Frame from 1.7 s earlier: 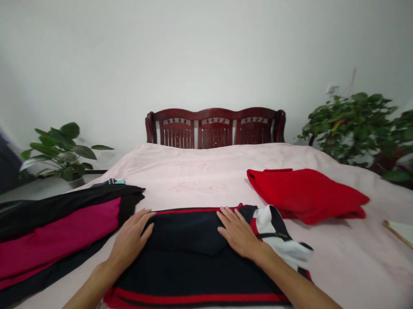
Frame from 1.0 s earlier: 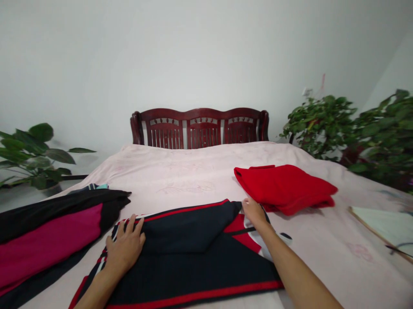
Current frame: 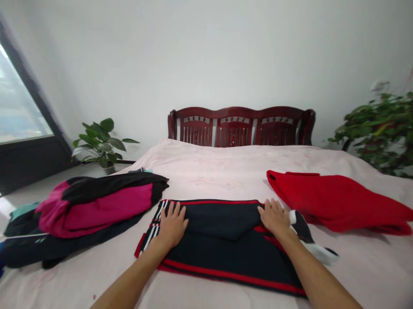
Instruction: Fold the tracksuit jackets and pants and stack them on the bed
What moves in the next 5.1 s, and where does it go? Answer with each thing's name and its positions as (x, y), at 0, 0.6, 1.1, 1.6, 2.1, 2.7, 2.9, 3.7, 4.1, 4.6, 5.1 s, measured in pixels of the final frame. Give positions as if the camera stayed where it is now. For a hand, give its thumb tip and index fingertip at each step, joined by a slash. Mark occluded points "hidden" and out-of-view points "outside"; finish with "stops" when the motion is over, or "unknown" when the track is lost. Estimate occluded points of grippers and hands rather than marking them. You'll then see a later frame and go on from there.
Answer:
navy, red and white tracksuit jacket: (226, 240) (226, 240) (226, 240) (226, 240) (226, 240) (228, 244) (226, 245) (228, 249) stops
left hand: (186, 219)/(187, 207) (172, 218)/(177, 211) (165, 239)/(172, 225) (163, 239)/(172, 225) (159, 241)/(173, 226) (160, 242)/(173, 227) (175, 232)/(181, 224) (239, 253)/(242, 236) (240, 253)/(242, 237) (192, 212)/(192, 201) (183, 216)/(183, 204)
right hand: (259, 207)/(265, 200) (258, 230)/(261, 217) (234, 245)/(234, 227) (238, 242)/(233, 228) (240, 234)/(227, 226) (246, 236)/(235, 227) (245, 238)/(235, 236) (263, 223)/(262, 217) (243, 215)/(246, 206) (249, 215)/(252, 205) (248, 214)/(248, 204)

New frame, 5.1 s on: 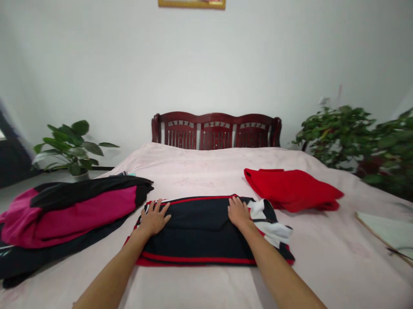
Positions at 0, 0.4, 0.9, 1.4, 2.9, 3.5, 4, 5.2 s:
navy, red and white tracksuit jacket: (206, 231) (206, 231) (206, 231) (206, 231) (202, 235) (201, 232) (203, 230) (220, 229)
left hand: (169, 214)/(169, 204) (168, 215)/(168, 204) (168, 214)/(168, 203) (169, 215)/(168, 203) (143, 217)/(140, 215) (147, 211)/(143, 220) (149, 204)/(148, 207) (170, 218)/(173, 208)
right hand: (228, 206)/(228, 198) (217, 214)/(222, 205) (230, 202)/(235, 195) (235, 200)/(242, 193) (222, 218)/(225, 207) (222, 218)/(225, 208) (197, 223)/(195, 210) (201, 209)/(201, 205)

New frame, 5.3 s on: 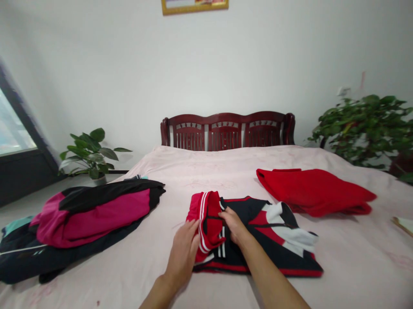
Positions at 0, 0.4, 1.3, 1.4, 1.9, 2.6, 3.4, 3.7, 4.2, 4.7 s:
navy, red and white tracksuit jacket: (240, 236) (242, 236) (244, 237) (244, 237) (245, 237) (248, 237) (255, 236) (270, 230) (278, 232) (277, 236)
left hand: (196, 235)/(199, 221) (213, 262)/(216, 236) (216, 265)/(230, 252) (218, 266)/(231, 253) (220, 265)/(232, 252) (200, 239)/(200, 227) (245, 230)/(238, 216) (254, 235)/(258, 223) (302, 283)/(295, 250) (260, 228)/(250, 218)
right hand: (218, 214)/(217, 206) (220, 203)/(220, 198) (210, 194)/(211, 190) (204, 193)/(209, 193) (208, 193)/(210, 195) (215, 218)/(216, 204) (230, 213)/(227, 209) (284, 223)/(273, 211) (304, 226)/(291, 213) (292, 219)/(287, 219)

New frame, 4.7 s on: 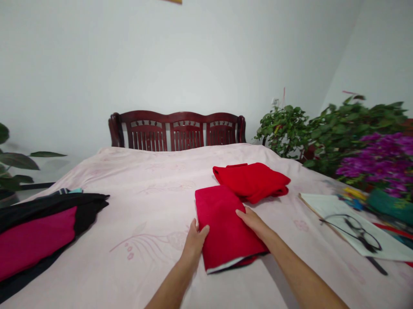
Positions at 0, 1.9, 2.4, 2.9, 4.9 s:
navy, red and white tracksuit jacket: (226, 227) (165, 230) (166, 230) (167, 233) (168, 234)
left hand: (209, 225)/(202, 217) (152, 276)/(166, 254) (162, 268)/(170, 242) (148, 286)/(171, 263) (155, 241)/(156, 239)
right hand: (236, 209)/(234, 210) (196, 207)/(202, 198) (191, 200)/(196, 191) (200, 209)/(201, 199) (199, 232)/(199, 239)

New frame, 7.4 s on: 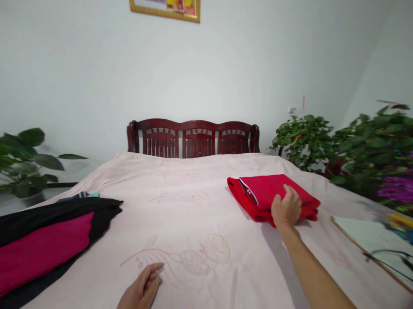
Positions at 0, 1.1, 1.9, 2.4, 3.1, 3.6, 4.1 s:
magenta and black tracksuit jacket: (48, 240) outside (12, 237) (123, 277) (126, 271) (137, 268) (125, 265)
left hand: (161, 276)/(163, 268) (36, 248)/(46, 225) (37, 220)/(61, 193) (95, 267)/(107, 243) (69, 283)/(77, 279) outside/(58, 286) (17, 218)/(30, 207)
right hand: (275, 194)/(282, 185) (204, 246)/(204, 235) (204, 247)/(203, 235) unknown

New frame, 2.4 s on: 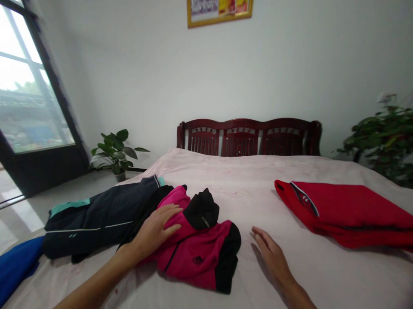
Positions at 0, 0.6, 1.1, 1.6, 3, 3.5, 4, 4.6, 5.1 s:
magenta and black tracksuit jacket: (186, 241) (185, 239) (192, 240) (191, 232) (239, 243) (235, 239) (231, 224) (233, 219) (232, 226)
left hand: (179, 224)/(183, 211) (162, 230)/(164, 230) (153, 248)/(154, 231) (149, 182)/(149, 178) (183, 205)/(180, 196) (179, 201)/(180, 199) (176, 195)/(171, 197) (173, 200)/(168, 199) (201, 246)/(204, 237)

